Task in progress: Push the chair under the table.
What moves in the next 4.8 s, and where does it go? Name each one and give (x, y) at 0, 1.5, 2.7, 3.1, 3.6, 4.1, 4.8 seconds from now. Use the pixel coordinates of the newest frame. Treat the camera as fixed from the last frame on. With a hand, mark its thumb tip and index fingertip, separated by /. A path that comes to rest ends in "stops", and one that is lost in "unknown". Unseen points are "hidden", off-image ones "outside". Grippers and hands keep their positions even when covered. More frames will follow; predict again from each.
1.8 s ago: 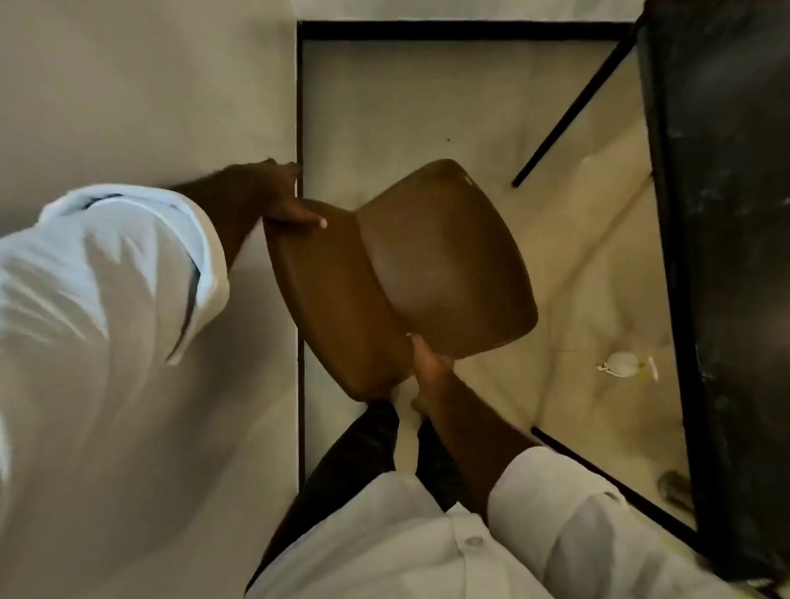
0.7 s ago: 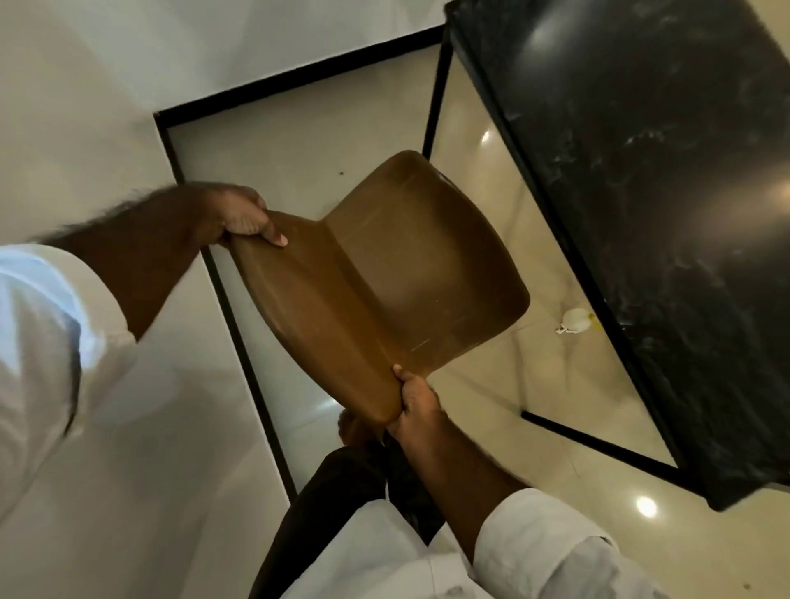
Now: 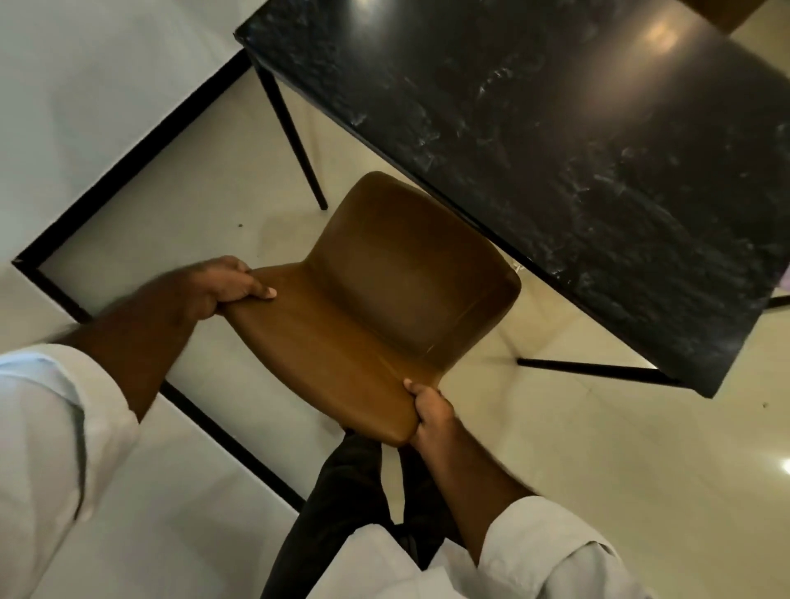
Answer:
brown leather chair: (370, 311) (396, 290) (442, 303) stops
left hand: (280, 297)/(260, 288) (313, 236)/(290, 225) outside outside outside outside outside
right hand: (393, 379)/(408, 387) (430, 349)/(434, 355) outside unknown

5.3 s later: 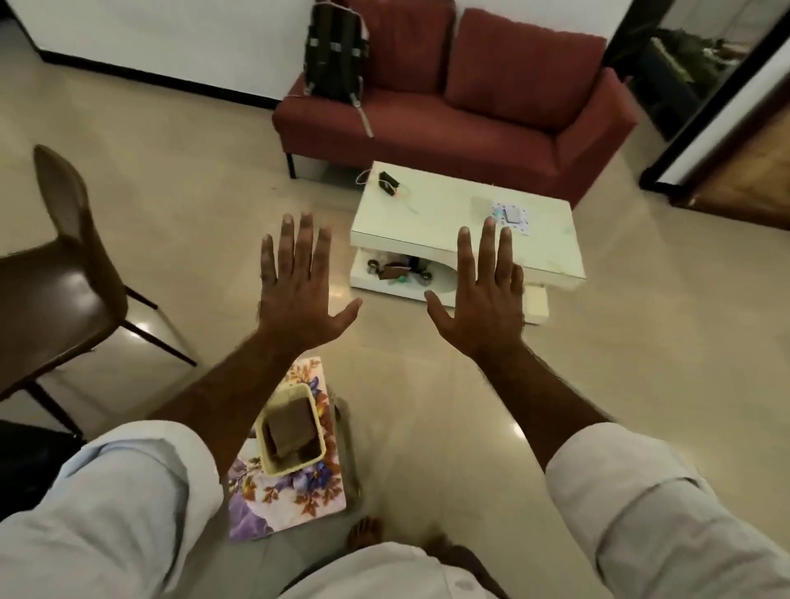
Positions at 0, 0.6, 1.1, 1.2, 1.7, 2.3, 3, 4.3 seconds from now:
brown leather chair: (59, 284) (59, 284) (59, 284) (59, 284) (59, 284) (59, 284) (72, 258) outside
left hand: (358, 299)/(318, 224) (324, 222)/(269, 172) (230, 186)/(157, 155) (208, 183)/(132, 152) (117, 170)/(26, 155) (3, 194)/outside (66, 241)/(95, 252) outside/(15, 284)
right hand: (430, 292)/(473, 231) (374, 190)/(382, 137) (264, 146)/(255, 95) (239, 139)/(226, 86) (131, 113)/(104, 68) (2, 134)/outside (45, 195)/(67, 197) outside

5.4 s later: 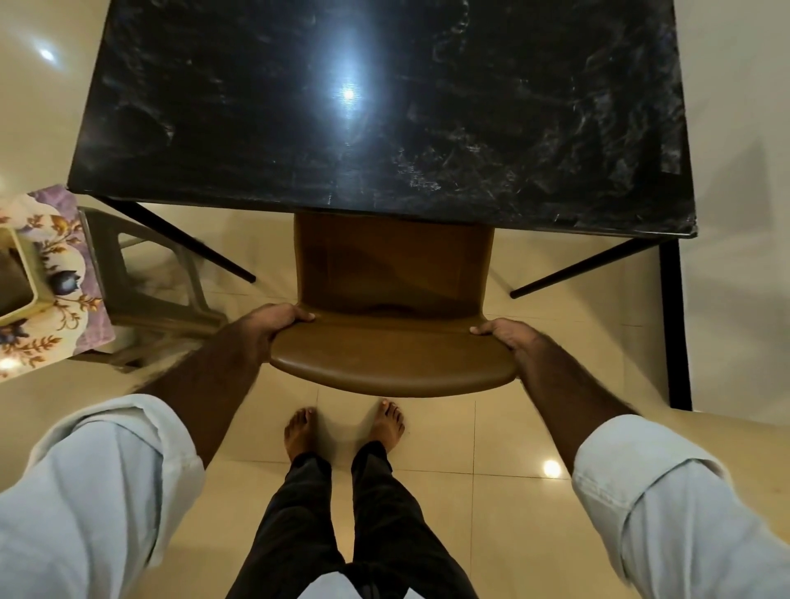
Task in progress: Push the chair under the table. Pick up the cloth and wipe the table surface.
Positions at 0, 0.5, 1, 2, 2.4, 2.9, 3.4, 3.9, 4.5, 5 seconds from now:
brown leather chair: (393, 309) (392, 312) (396, 316) (331, 336) stops

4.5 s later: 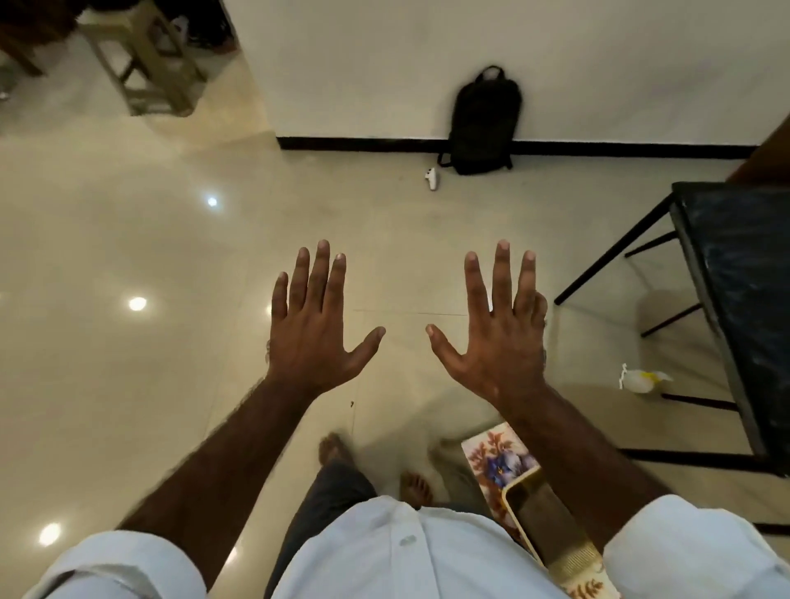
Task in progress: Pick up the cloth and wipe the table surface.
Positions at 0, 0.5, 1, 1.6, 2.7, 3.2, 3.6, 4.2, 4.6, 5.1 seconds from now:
folded brown cloth: (543, 519) (543, 519) (543, 519) (543, 519) (543, 519) (544, 537) (540, 533) (711, 498) outside outside
left hand: (378, 324)/(329, 254) (461, 162)/(461, 94) (624, 156)/(668, 89) (757, 249)/outside (618, 493)/(636, 544) (551, 504)/(563, 560) (555, 533)/(555, 545) (730, 494)/(742, 514) outside outside
right hand: (434, 325)/(485, 254) (494, 184)/(573, 148) (650, 181)/(758, 175) (759, 249)/outside (577, 505)/(561, 529) (551, 519)/(527, 519) (551, 515)/(528, 510) (719, 506)/(707, 513) outside outside

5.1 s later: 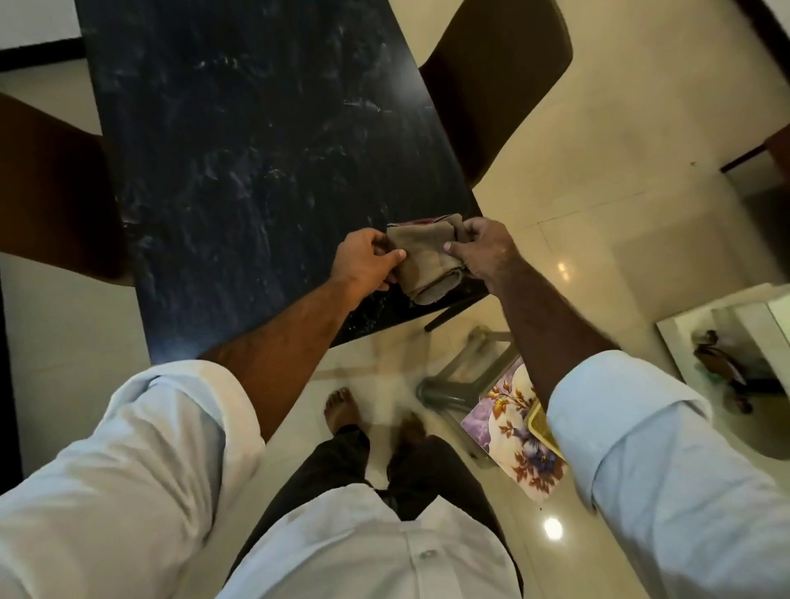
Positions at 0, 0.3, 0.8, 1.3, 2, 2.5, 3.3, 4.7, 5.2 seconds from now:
folded brown cloth: (427, 258) (425, 263) (437, 257) (439, 257) (477, 266) (411, 255) (393, 274) (322, 247) (309, 288)
left hand: (400, 253)/(390, 244) (378, 265)/(360, 238) (367, 273)/(346, 241) (378, 258)/(357, 223) (384, 252)/(366, 217) (364, 257)/(346, 222) (308, 266)/(296, 232) (241, 287)/(225, 254) (297, 280)/(272, 246)
right hand: (444, 245)/(456, 228) (434, 259)/(450, 235) (407, 280)/(413, 243) (407, 279)/(415, 242) (451, 280)/(460, 246) (383, 281)/(384, 243) (363, 296)/(368, 259) (285, 264)/(297, 230) (350, 245)/(353, 214)

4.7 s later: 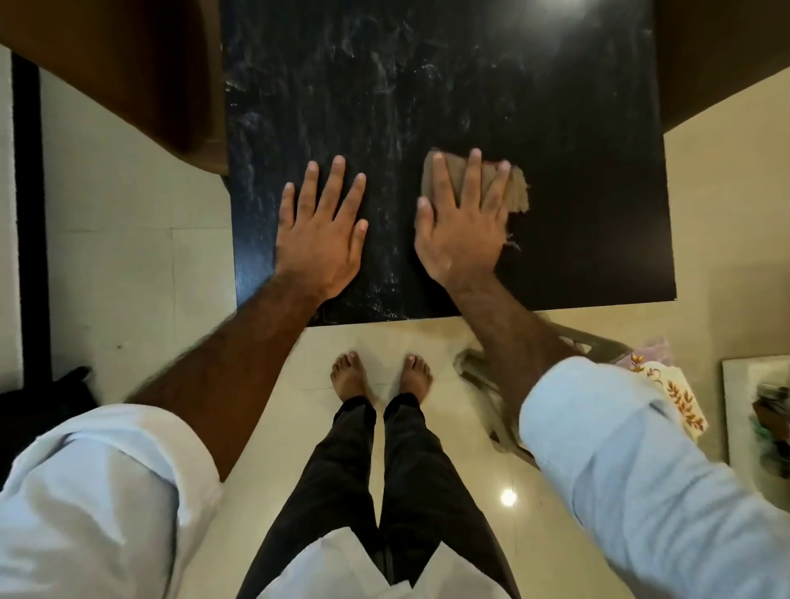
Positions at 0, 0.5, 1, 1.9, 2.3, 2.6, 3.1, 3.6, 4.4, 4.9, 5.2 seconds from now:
folded brown cloth: (474, 191) (452, 241) (401, 189) (302, 244) (328, 235) (280, 188) (361, 194) (386, 161) (314, 66) (262, 36) (271, 72)
left hand: (366, 216)/(354, 166) (444, 227)/(421, 173) (419, 192)/(394, 141) (312, 246)/(275, 196) (338, 239)/(312, 182) (287, 185)/(253, 134) (375, 203)/(352, 145) (288, 148)/(268, 107) (245, 137)/(210, 113) (230, 132)/(218, 112) (231, 150)/(219, 120)
right hand: (423, 201)/(446, 159) (511, 199)/(526, 157) (491, 212)/(498, 171) (491, 210)/(499, 173) (488, 211)/(497, 173) (489, 209)/(499, 171) (488, 216)/(501, 173) (336, 170)/(353, 117) (268, 79)/(284, 24) (215, 51)/outside (232, 95)/(234, 42)

